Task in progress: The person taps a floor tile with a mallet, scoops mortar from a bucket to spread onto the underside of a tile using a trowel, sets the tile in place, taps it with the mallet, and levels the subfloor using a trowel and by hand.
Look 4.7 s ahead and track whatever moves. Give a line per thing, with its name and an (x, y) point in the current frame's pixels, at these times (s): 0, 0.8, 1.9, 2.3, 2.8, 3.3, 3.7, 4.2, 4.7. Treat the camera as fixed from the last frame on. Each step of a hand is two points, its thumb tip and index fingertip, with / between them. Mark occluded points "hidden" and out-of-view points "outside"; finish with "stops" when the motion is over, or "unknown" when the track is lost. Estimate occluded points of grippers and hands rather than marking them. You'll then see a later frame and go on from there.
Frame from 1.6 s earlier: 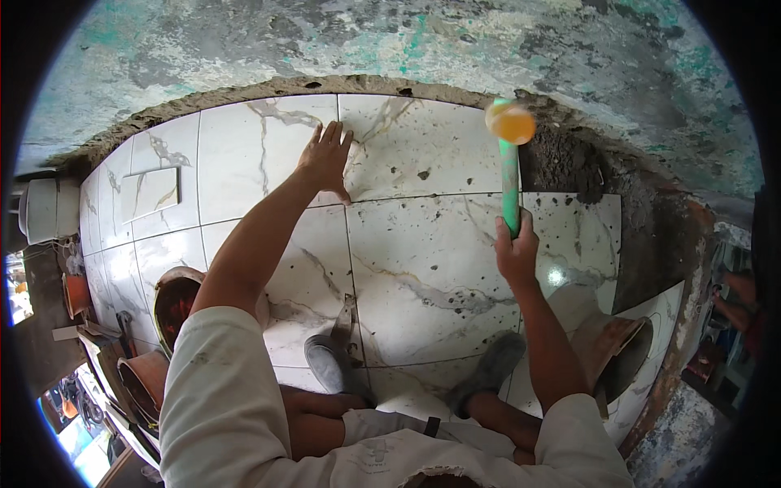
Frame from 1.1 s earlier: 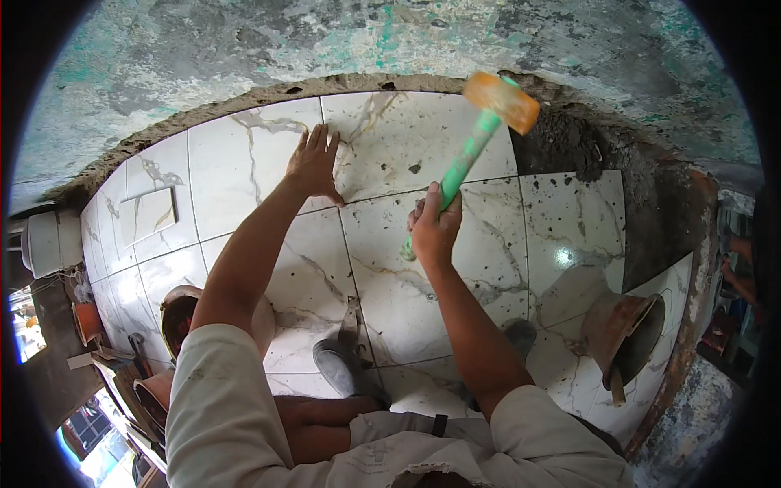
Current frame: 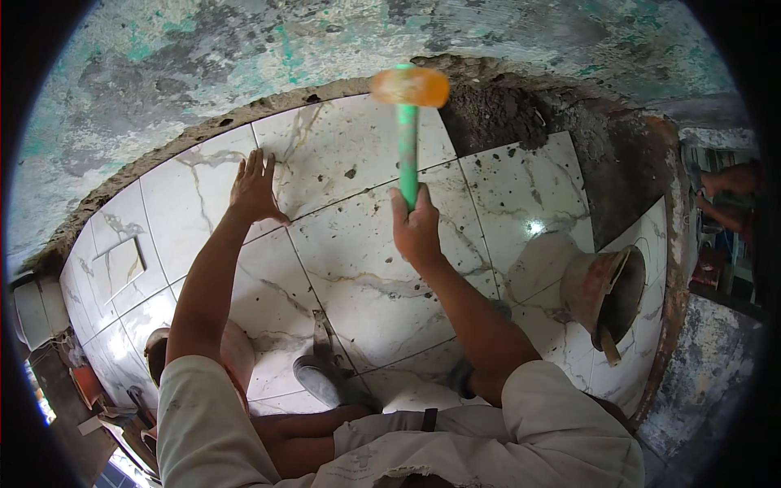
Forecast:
rubber mallet with green handle and orange head: (409, 128) (412, 152) (321, 162) (327, 129) (325, 145) (351, 164) (414, 128) (448, 183) (380, 271)
right hand: (393, 197)/(404, 200) (409, 198)/(421, 201) (345, 205)/(363, 195) (343, 185)/(361, 177) (350, 192)/(367, 185) (375, 209)/(390, 195) (431, 183)/(447, 176) (468, 239)/(480, 233) (429, 302)/(429, 285)

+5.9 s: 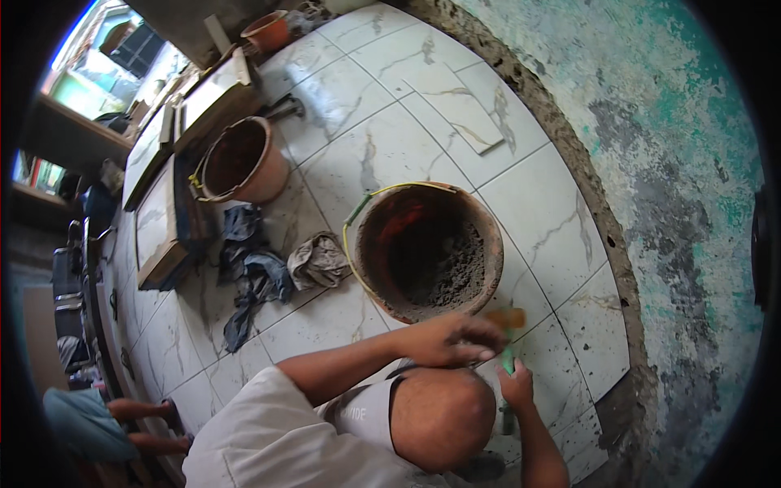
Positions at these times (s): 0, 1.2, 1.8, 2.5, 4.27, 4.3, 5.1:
rubber mallet with green handle and orange head: (508, 348) (451, 329) (451, 329) (451, 332) (392, 320) (396, 319) hidden
left hand: (486, 359)/(504, 343) (427, 348)/(445, 336) (520, 345)/(540, 324) (459, 383)/(472, 364) (376, 342)/(374, 330) (385, 345)/(384, 333) (650, 414)/(668, 408)
right hand: (504, 363)/(514, 366) outside outside outside (587, 394)/(594, 382) (598, 398)/(605, 389) outside

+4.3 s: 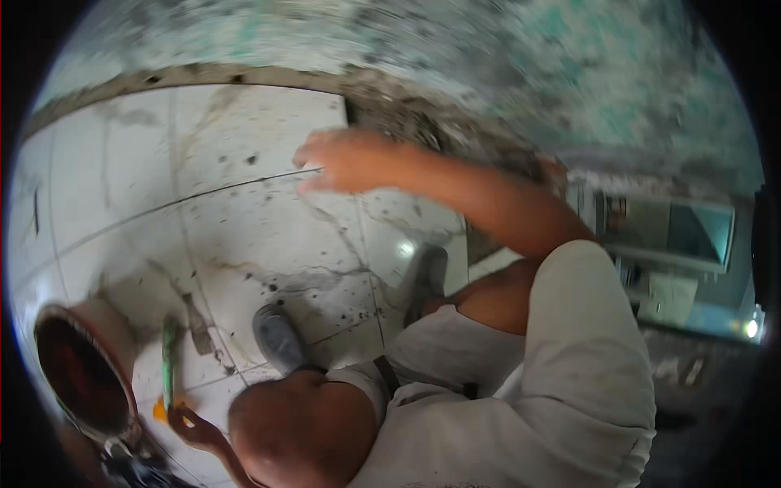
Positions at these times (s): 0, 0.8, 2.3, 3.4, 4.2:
rubber mallet with green handle and orange head: (168, 372) hidden hidden hidden (220, 346)
mortar trowel with pale wooden handle: hidden (546, 199) (477, 281) (496, 280) (454, 152)
left hand: (179, 410)/(169, 407) (388, 121)/(415, 79) (518, 216)/(505, 215) (510, 234)/(501, 229) (394, 216)/(392, 147)
right hand: (306, 191)/(307, 167) (528, 199)/(536, 189) (488, 302)/(489, 303) (498, 306)/(502, 298) (472, 173)/(468, 163)

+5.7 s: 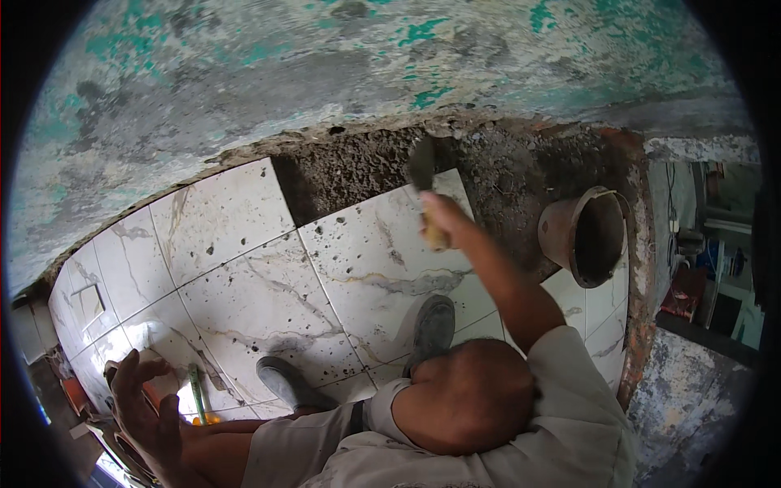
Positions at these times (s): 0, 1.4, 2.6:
mortar trowel with pale wooden handle: (425, 181) (487, 179) (445, 137)
left hand: (172, 397)/(131, 349) (257, 329)/(251, 292) (254, 413)/(249, 411)
right hand: (421, 194)/(423, 207) (503, 210)/(511, 197) (444, 151)/(447, 140)

